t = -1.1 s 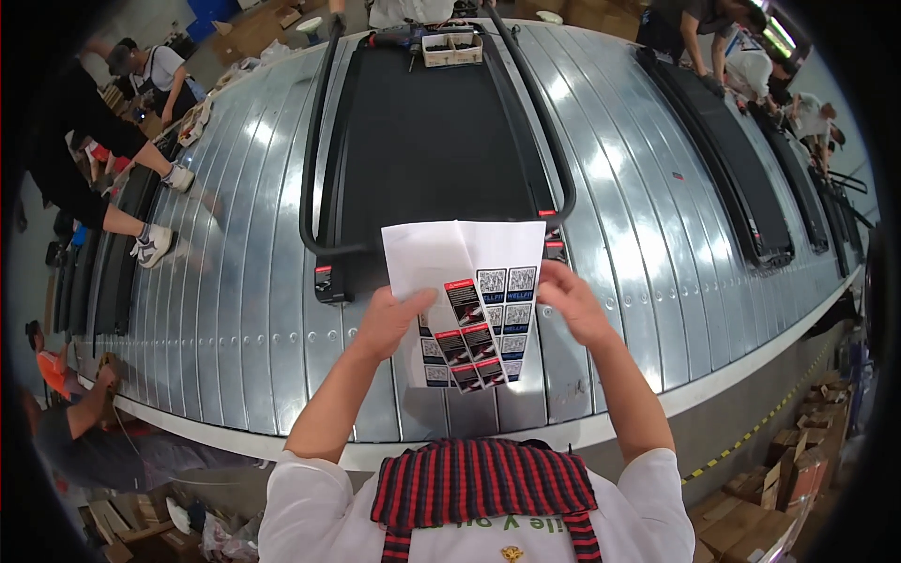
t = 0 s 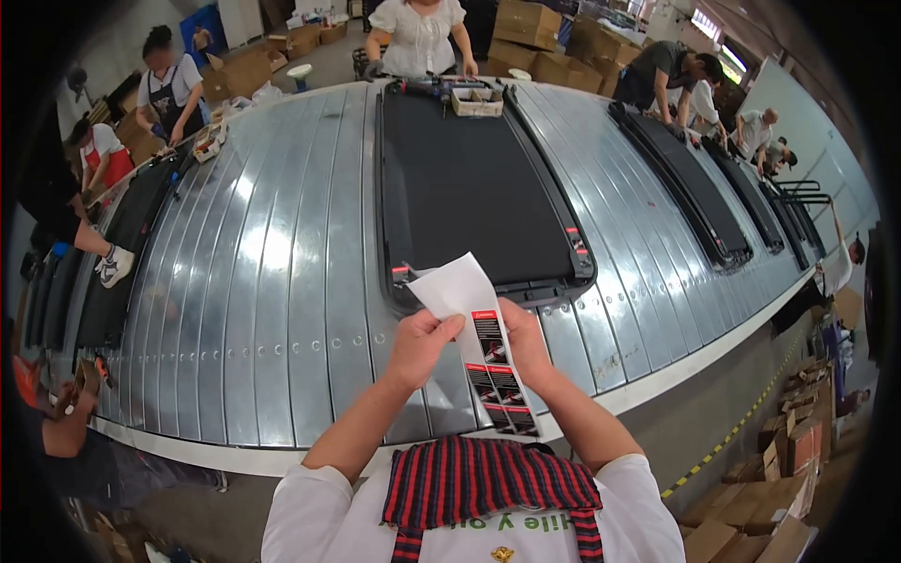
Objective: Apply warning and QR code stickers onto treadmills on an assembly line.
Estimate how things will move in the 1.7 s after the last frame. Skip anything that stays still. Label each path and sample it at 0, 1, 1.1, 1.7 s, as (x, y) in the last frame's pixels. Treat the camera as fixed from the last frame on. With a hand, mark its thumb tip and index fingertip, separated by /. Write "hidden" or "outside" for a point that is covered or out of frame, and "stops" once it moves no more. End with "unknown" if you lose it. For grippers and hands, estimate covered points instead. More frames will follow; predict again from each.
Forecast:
bunch of warning and QR sticker sheets: (476, 338) (479, 331) (471, 330) (382, 307)
small QR code sticker: hidden (521, 313) (520, 306) (358, 320)
left hand: (457, 320)/(463, 312) (463, 329)/(459, 311) (451, 324)/(449, 309) (372, 308)/(375, 309)
right hand: (472, 340)/(476, 316) (528, 312)/(524, 315) (533, 305)/(528, 308) (380, 311)/(377, 304)

